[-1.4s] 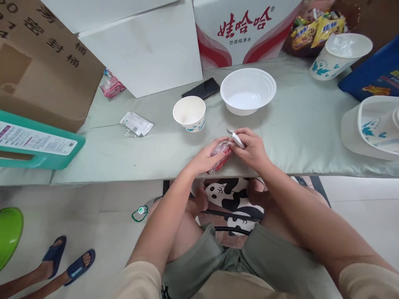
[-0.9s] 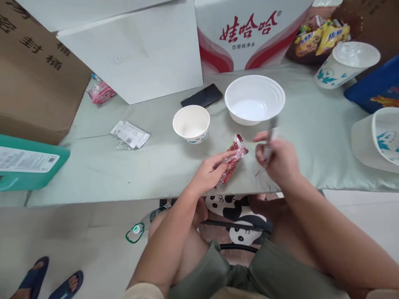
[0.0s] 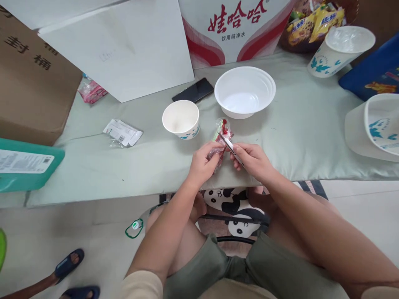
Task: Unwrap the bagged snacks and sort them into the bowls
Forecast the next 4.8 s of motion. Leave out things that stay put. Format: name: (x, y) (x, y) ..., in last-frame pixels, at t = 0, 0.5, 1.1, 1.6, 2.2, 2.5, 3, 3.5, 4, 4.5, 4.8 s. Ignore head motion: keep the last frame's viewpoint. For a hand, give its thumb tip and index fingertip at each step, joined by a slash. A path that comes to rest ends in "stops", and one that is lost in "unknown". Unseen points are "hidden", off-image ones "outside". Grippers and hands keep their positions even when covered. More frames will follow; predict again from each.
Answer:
white utility knife: (231, 147) (228, 149) (254, 138) (270, 138) stops
red and green snack sticks: (222, 141) (218, 139) (208, 140) (227, 147) (233, 145) (227, 143) (223, 146) (251, 136) (240, 147) (234, 165) (248, 145)
clear plastic wrap: (222, 141) (219, 141) (207, 144) (227, 148) (237, 146) (222, 136) (206, 131) (218, 115) (208, 115) (218, 117) (176, 114)
left hand: (217, 154)/(224, 149) (217, 151)/(223, 153) (207, 144)/(210, 142) (223, 146)/(218, 148) (228, 136)/(217, 138) (218, 119)/(205, 127) (198, 104)/(200, 124) (190, 102)/(200, 111) (215, 114)/(213, 130) (214, 119)/(220, 135) (117, 110)/(131, 110)
right hand: (229, 145)/(231, 160) (228, 149)/(232, 162) (254, 139)/(253, 140) (226, 151)/(234, 129) (247, 136)/(244, 124) (256, 127)/(235, 129) (243, 134)/(227, 141) (261, 119)/(256, 120) (249, 130)/(237, 132) (234, 141)/(225, 141) (256, 132)/(247, 125)

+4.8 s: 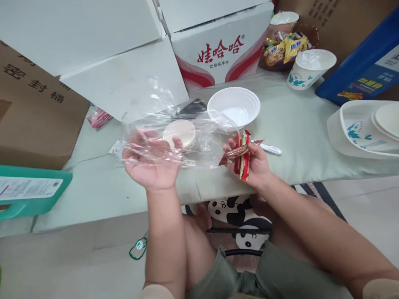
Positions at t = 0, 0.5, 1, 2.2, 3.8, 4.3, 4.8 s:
red and green snack sticks: (243, 154) (248, 96) (231, 110) stops
clear plastic wrap: (175, 137) (163, 200) (153, 207) (242, 176) (257, 170) (255, 165) (252, 170)
left hand: (128, 140)/(139, 138) (133, 143)/(145, 146) (173, 151)/(177, 153) (206, 147)/(207, 148) (209, 144)/(206, 144) (200, 139)/(203, 140) (207, 152)/(208, 139)
right hand: (246, 144)/(238, 138) (229, 97)/(238, 81) (228, 117)/(229, 108) (274, 132)/(281, 133) (281, 152)/(282, 154) (287, 148)/(293, 160) (301, 142)/(293, 148)

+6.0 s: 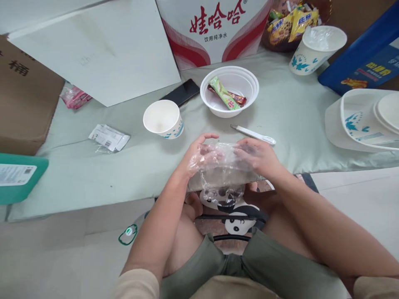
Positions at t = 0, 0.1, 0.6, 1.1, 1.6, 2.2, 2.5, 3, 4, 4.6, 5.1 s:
white utility knife: (254, 135) (254, 135) (254, 135) (254, 135) (254, 135) (254, 135) (254, 135) (255, 129) (242, 137) stops
clear plastic wrap: (223, 168) (231, 167) (222, 162) (228, 156) (227, 149) (225, 150) (222, 146) (223, 148) (218, 164) (222, 153) (153, 125)
left hand: (223, 153)/(218, 140) (223, 154)/(219, 142) (203, 137)/(208, 143) (213, 142)/(209, 133) (219, 150)/(218, 142) (203, 138)/(208, 142) (213, 147)/(210, 140) (210, 150)/(212, 133) (220, 167)/(223, 152) (183, 142)/(183, 142) (119, 136)/(119, 135)
right hand: (235, 152)/(236, 147) (238, 149)/(239, 147) (249, 138)/(242, 134) (241, 141)/(251, 117) (231, 146)/(235, 148) (243, 140)/(240, 147) (243, 139)/(238, 147) (257, 139)/(255, 137) (220, 165)/(217, 165) (226, 151)/(233, 153) (163, 122)/(158, 126)

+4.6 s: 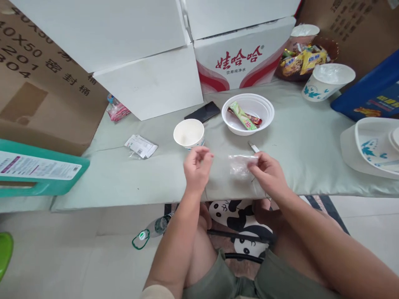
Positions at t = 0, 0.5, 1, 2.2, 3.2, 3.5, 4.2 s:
white utility knife: (256, 150) (256, 150) (256, 150) hidden (275, 153) (256, 151) (299, 175)
clear plastic wrap: (242, 166) (188, 138) hidden (192, 136) stops
white snack packets: (141, 146) (141, 146) (141, 146) (231, 169) (230, 156) (232, 154) (237, 165)
clear plastic wrap: (139, 149) (139, 149) (139, 149) (230, 166) (231, 154) (233, 152) (238, 166)
left hand: (209, 155)/(209, 154) (157, 146)/(157, 145) (137, 154)/(138, 152) (184, 155)/(184, 152) (231, 158)/(225, 147) (235, 159)/(224, 147) (231, 166)/(223, 158)
right hand: (246, 165)/(251, 168) (191, 136)/(187, 139) unknown

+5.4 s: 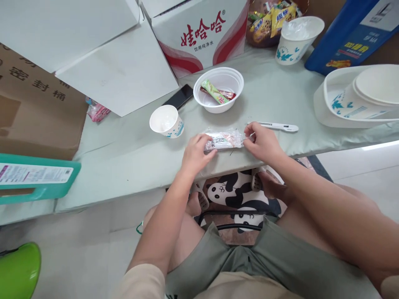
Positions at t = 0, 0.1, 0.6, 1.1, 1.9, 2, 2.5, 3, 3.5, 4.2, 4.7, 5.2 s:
white snack packets: (223, 140) (224, 140) (225, 141) (225, 142) (225, 150) (224, 150) (227, 146) (226, 146) (227, 146) (223, 144) (214, 142) (218, 144)
clear plastic wrap: (224, 140) (225, 139) (221, 141) (222, 143) (225, 160) (223, 163) (225, 165) (223, 162) (226, 160) (225, 153) (219, 154) (216, 160)
left hand: (212, 149)/(212, 143) (210, 148)/(212, 147) (190, 148)/(188, 143) unknown
right hand: (246, 141)/(245, 136) (248, 142)/(246, 135) (258, 136)/(255, 131) (250, 130)/(249, 125) (256, 151)/(252, 161) (253, 154)/(248, 159) (253, 154)/(245, 143) (256, 154)/(251, 140) (257, 148)/(257, 150) (259, 117)/(257, 120) (217, 147)/(215, 138) (223, 152)/(219, 136)

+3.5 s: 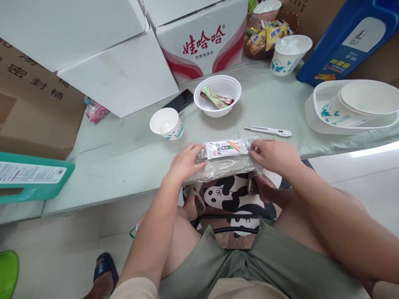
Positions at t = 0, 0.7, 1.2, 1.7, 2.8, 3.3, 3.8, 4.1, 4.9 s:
white snack packets: (225, 149) (222, 147) (213, 145) (216, 147) (235, 130) (214, 68) (213, 92) stops
clear plastic wrap: (224, 162) (223, 155) (217, 156) (215, 162) (211, 158) (209, 162) (213, 165) (222, 164) (224, 141)
left hand: (202, 161)/(204, 149) (190, 134)/(192, 133) (194, 128)/(195, 127) (194, 131)/(193, 138) (175, 133)/(179, 135) (182, 135)/(184, 137) (187, 132)/(189, 135) (191, 133)/(187, 130) (198, 133)/(193, 133)
right hand: (253, 151)/(253, 153) (256, 122)/(253, 125) (215, 149)/(214, 141) (221, 155)/(218, 140) (224, 140)/(227, 118) (208, 89)/(215, 59) (230, 142)/(230, 128) (241, 128)/(237, 131) (249, 118)/(255, 120)

